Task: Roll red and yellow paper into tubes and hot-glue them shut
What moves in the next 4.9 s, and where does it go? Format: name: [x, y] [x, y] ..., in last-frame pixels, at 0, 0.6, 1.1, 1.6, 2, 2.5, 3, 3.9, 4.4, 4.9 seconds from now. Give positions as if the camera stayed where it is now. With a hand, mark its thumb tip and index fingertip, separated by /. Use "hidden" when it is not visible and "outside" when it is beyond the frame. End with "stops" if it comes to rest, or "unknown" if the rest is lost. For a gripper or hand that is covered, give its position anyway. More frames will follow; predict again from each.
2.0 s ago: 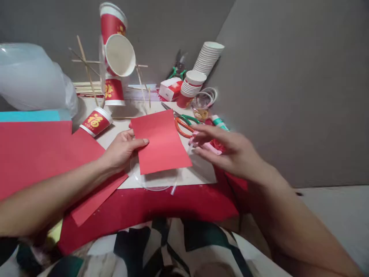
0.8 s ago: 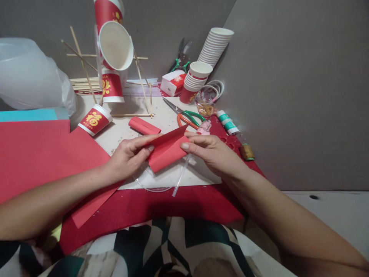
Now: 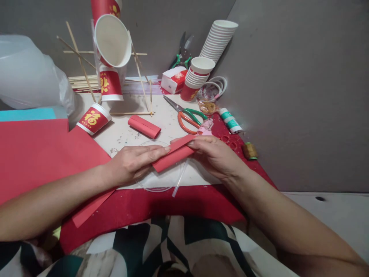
red paper piece: [174, 154] [172, 155] [185, 131] [174, 138] [177, 144] [177, 144] [176, 147] [173, 146] [168, 139] [170, 141]
left hand: [153, 165]/[173, 152] [151, 165]/[169, 155] [151, 139]/[153, 134] [161, 147]/[165, 147] [159, 144]/[158, 148] [158, 145]/[157, 143] [159, 148]/[158, 145] [157, 145]/[156, 146] [156, 140]/[150, 140] [159, 141]/[156, 143]
right hand: [185, 145]/[182, 146] [184, 141]/[179, 148] [204, 126]/[193, 133] [191, 137]/[182, 142] [191, 139]/[182, 135] [195, 138]/[192, 132] [188, 147]/[185, 140] [186, 151]/[183, 142] [195, 138]/[186, 142] [185, 143]/[180, 141]

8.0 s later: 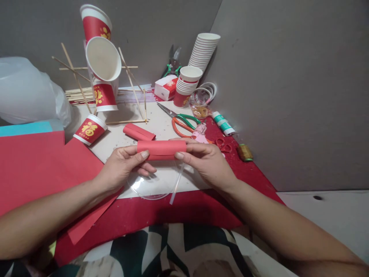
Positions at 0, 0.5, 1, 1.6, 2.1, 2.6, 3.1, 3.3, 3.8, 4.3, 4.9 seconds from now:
red paper piece: [162, 149] [161, 149] [162, 149] [164, 149] [161, 149] [161, 147] [165, 158] [164, 152] [162, 151] [163, 153] [160, 157]
left hand: [152, 152]/[156, 153] [152, 152]/[155, 152] [153, 155]/[156, 153] [154, 153]/[155, 153] [148, 150]/[150, 152] [143, 164]/[152, 159] [146, 178]/[155, 179] [147, 161]/[150, 169] [153, 156]/[153, 157] [152, 155]/[153, 158] [150, 156]/[150, 165]
right hand: [174, 155]/[169, 150] [176, 153]/[172, 151] [175, 154]/[171, 148] [176, 153]/[172, 147] [177, 151]/[175, 157] [178, 156]/[173, 145] [177, 165]/[175, 164] [176, 162]/[175, 164] [177, 150]/[193, 170] [181, 140]/[174, 151] [200, 147]/[203, 134]

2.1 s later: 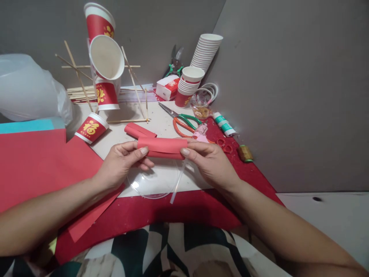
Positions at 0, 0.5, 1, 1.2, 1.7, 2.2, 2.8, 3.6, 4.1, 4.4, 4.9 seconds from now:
red paper piece: [163, 148] [163, 146] [167, 158] [166, 152] [164, 150] [165, 152] [162, 156] [160, 156] [164, 155] [162, 151] [161, 152]
pink hot glue gun: [201, 135] [201, 135] [201, 135] [201, 135] hidden hidden [200, 140] [292, 124] [215, 154] [189, 174] [184, 174]
left hand: [150, 149]/[152, 151] [145, 163]/[154, 158] [148, 177]/[157, 178] [149, 160]/[152, 168] [155, 155]/[155, 156] [153, 154]/[154, 157] [152, 155]/[152, 164] [153, 158]/[153, 165] [156, 158]/[155, 162] [156, 159]/[151, 161] [155, 160]/[151, 163]
right hand: [179, 150]/[177, 157] [179, 155]/[175, 145] [178, 164]/[177, 164] [177, 161]/[177, 163] [178, 149]/[194, 169] [183, 140]/[176, 151] [201, 147]/[204, 134] [262, 132]/[251, 133] [198, 165]/[188, 161] [175, 183]/[177, 178] [173, 182]/[181, 184]

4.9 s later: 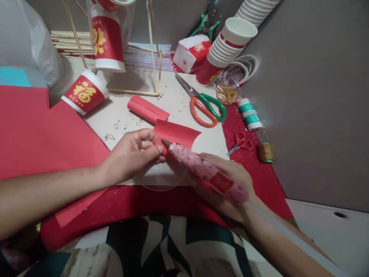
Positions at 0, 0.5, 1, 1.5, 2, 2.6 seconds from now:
right hand: [186, 176]/[196, 180] [185, 175]/[197, 181] [185, 175]/[189, 175] [184, 177]/[192, 178] [184, 176]/[189, 176] [183, 177]/[182, 171]

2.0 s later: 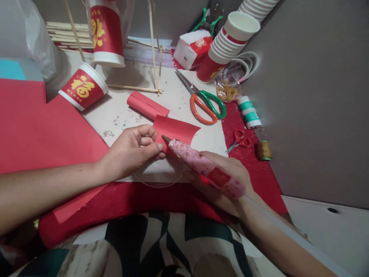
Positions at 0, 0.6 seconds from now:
right hand: [183, 173]/[188, 173] [182, 173]/[182, 168]

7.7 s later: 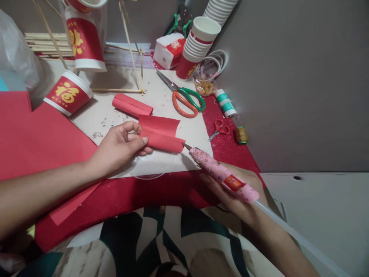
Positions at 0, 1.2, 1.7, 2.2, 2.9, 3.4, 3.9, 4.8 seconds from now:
red paper piece: [160, 134] [159, 134] [160, 134] [160, 135] [159, 135] [160, 137] [161, 139] [157, 150]
pink hot glue gun: [221, 173] hidden hidden hidden [221, 131] hidden hidden [210, 129]
left hand: [154, 139]/[145, 137] [152, 140]/[145, 138] [152, 139]/[144, 137] [151, 139]/[143, 137] [151, 138]/[143, 138] [149, 139]/[143, 138] [149, 141]/[143, 141] [148, 144]/[143, 146]

